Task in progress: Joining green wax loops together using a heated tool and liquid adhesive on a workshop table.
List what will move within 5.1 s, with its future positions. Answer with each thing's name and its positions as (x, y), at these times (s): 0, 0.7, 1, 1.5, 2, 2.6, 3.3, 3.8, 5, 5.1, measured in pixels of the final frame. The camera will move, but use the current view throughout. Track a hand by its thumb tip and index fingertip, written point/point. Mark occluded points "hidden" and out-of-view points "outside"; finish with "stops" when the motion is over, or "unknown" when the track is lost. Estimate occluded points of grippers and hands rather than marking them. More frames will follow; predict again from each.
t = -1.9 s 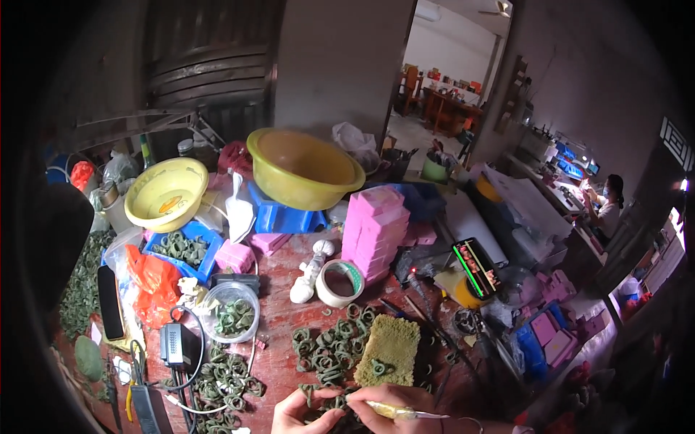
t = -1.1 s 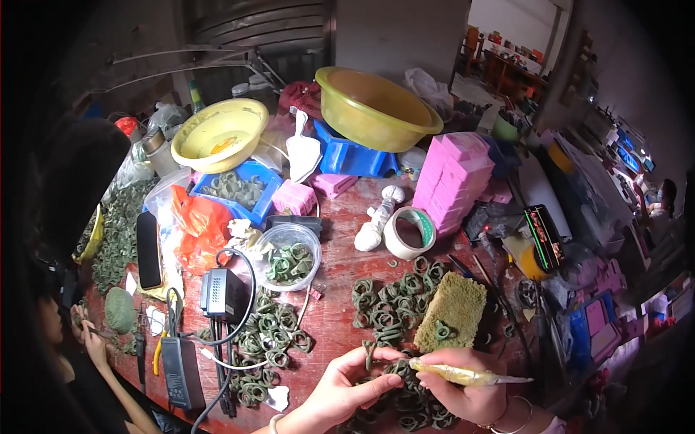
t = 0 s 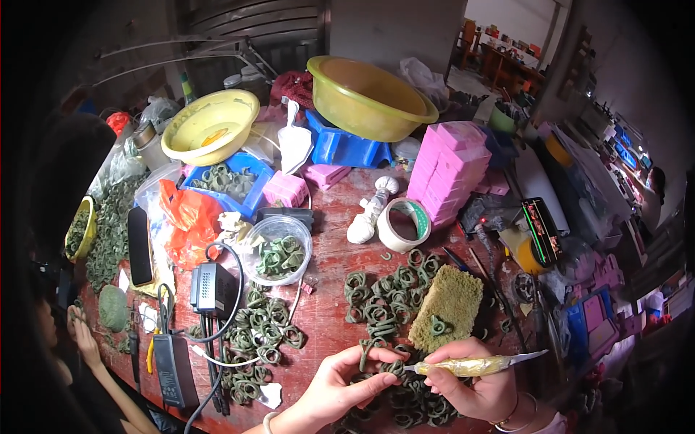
yellow-handled carving knife: (476, 367) (457, 399) (475, 377) (463, 384) (466, 380) (473, 372) (447, 403) (451, 404) (541, 343) (543, 348)
left hand: (392, 378)/(395, 361) (389, 372)/(392, 355) (390, 375)/(392, 358) (393, 377)/(393, 359) (390, 372)/(394, 359) (388, 373)/(393, 357) (389, 376)/(391, 357) (388, 374)/(391, 356) (381, 368)/(380, 355) (384, 368)/(386, 354)
right hand: (430, 375)/(435, 357) (413, 392)/(411, 376) (430, 389)/(426, 374) (423, 395)/(417, 379) (428, 387)/(422, 373) (431, 381)/(430, 367) (421, 401)/(413, 392) (429, 400)/(426, 391) (537, 329)/(547, 318) (531, 334)/(544, 320)

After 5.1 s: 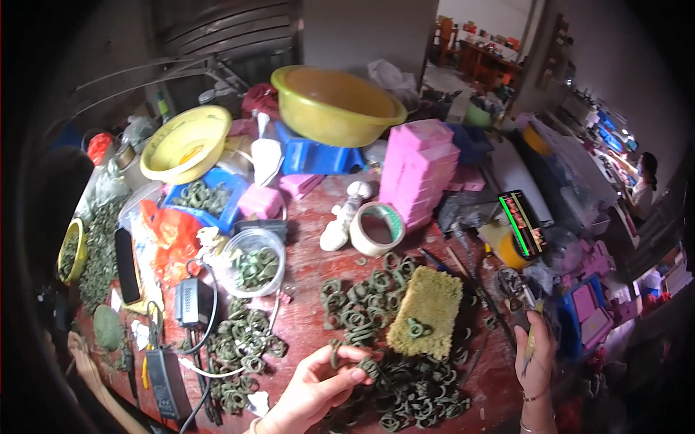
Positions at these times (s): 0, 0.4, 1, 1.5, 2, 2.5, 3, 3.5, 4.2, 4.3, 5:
yellow-handled carving knife: (530, 343) (482, 378) (457, 378) (458, 377) (501, 354) (465, 377) (460, 378) (458, 377) (468, 376) (462, 377) (460, 378)
black heated wax pen: (521, 319) (449, 375) (424, 377) (424, 376) (483, 332) (434, 378) (426, 380) (424, 380) (437, 375) (430, 379) (426, 380)
right hand: (517, 330)/(529, 315) (449, 378)/(464, 363) (419, 387)/(436, 370) (419, 386)/(436, 370) (481, 345)/(496, 334) (424, 388)/(445, 373) (426, 391)/(441, 373) (423, 391)/(438, 373) (430, 387)/(451, 371) (428, 390)/(444, 372) (423, 391)/(440, 373)

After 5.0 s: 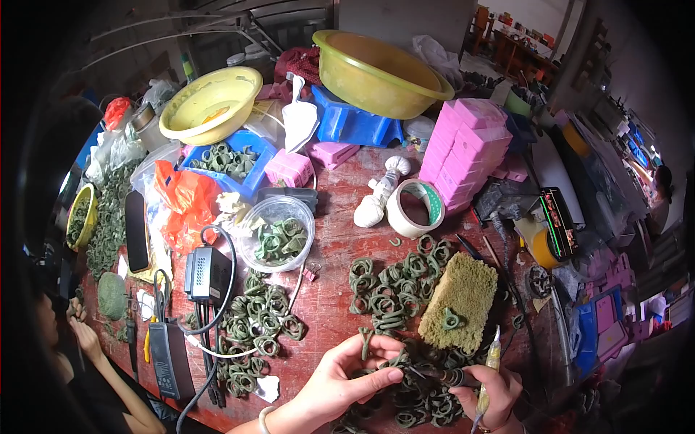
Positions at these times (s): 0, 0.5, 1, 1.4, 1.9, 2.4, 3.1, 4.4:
yellow-handled carving knife: (489, 378) (489, 376) (518, 371) (525, 368) (494, 378) (486, 377) (493, 376) (485, 376)
black heated wax pen: (457, 378) (458, 377) (493, 356) (505, 351) (467, 375) (452, 377) (465, 374) (453, 378)
left hand: (395, 373)/(395, 350) (398, 377)/(397, 350) (394, 370)/(392, 350) (390, 368)/(392, 358) (398, 372)/(390, 367) (399, 370)/(381, 374) (400, 375)/(400, 363) (399, 375)/(396, 361)
right hand: (450, 388)/(469, 370) (451, 387)/(470, 370) (485, 366)/(507, 356) (496, 364)/(518, 352) (461, 386)/(474, 368) (452, 386)/(467, 370) (454, 385)/(474, 368) (448, 389)/(466, 371)

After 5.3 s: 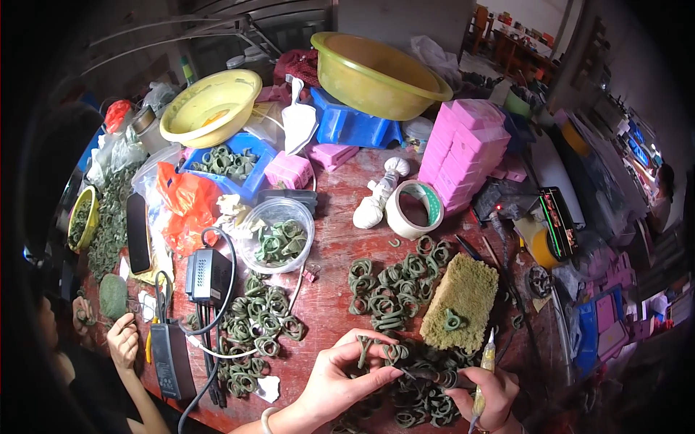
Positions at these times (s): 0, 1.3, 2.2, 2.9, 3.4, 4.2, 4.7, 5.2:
yellow-handled carving knife: (484, 378) hidden (488, 376) (493, 376) (494, 375) (526, 369) (528, 355) (499, 381)
black heated wax pen: (452, 380) hidden (457, 377) (463, 379) (464, 378) (505, 342) (514, 331) (470, 381)
left hand: (396, 372)/(393, 361) (399, 373)/(394, 367) (398, 377)/(392, 368) (400, 381)/(400, 368) (401, 381)/(400, 367) (397, 370)/(396, 340) (392, 371)/(395, 362) (392, 374)/(392, 348)

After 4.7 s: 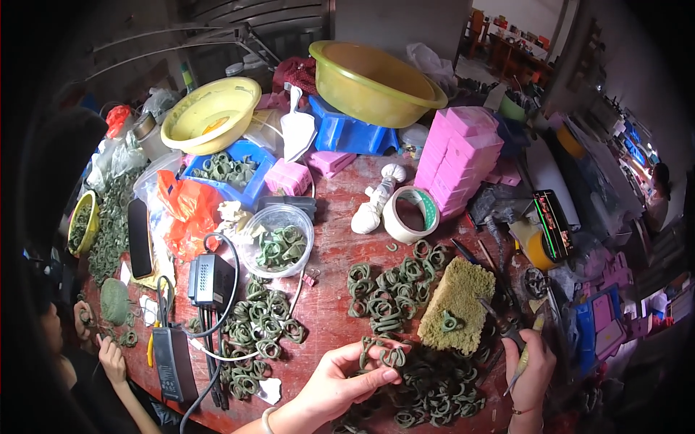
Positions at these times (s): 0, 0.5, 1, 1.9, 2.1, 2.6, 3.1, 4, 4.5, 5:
yellow-handled carving knife: (526, 355) (497, 379) (491, 378) (487, 377) (487, 377) (495, 379) (498, 375) (493, 374) stops
black heated wax pen: (511, 331) (468, 380) (461, 379) (455, 377) (455, 377) (465, 380) (468, 375) (462, 372) stops
left hand: (392, 370)/(394, 362) (392, 373)/(392, 349) (399, 377)/(405, 347) (399, 377)/(398, 347) (399, 376)/(398, 346) (395, 373)/(395, 343) (372, 354)/(395, 343) (374, 355)/(405, 349) stops
right hand: (508, 342)/(524, 334) (463, 388)/(477, 369) (454, 389)/(471, 370) (449, 387)/(470, 369) (449, 387)/(469, 369) (456, 388)/(473, 369) (463, 383)/(476, 367) stops

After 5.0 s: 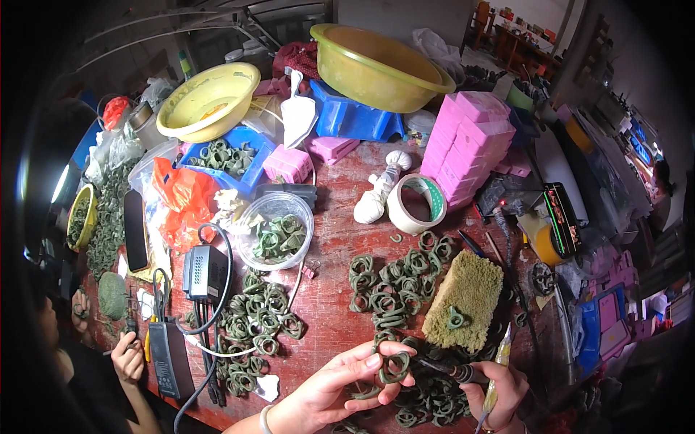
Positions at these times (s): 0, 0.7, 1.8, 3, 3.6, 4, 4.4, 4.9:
yellow-handled carving knife: (497, 375) (496, 377) (561, 351) (480, 348) (467, 346) (466, 341) (468, 331) (476, 353)
black heated wax pen: (466, 375) (464, 378) (563, 307) (559, 326) stops
bunch of green wax loops: (394, 367) (400, 369) (403, 366) (404, 382) (407, 387) (404, 386) (402, 388) (402, 382)
left hand: (372, 357)/(407, 350) (383, 364)/(414, 347) (387, 370)/(408, 345) (389, 373)/(397, 377) (395, 377)/(402, 381) (389, 374)/(397, 378) stops

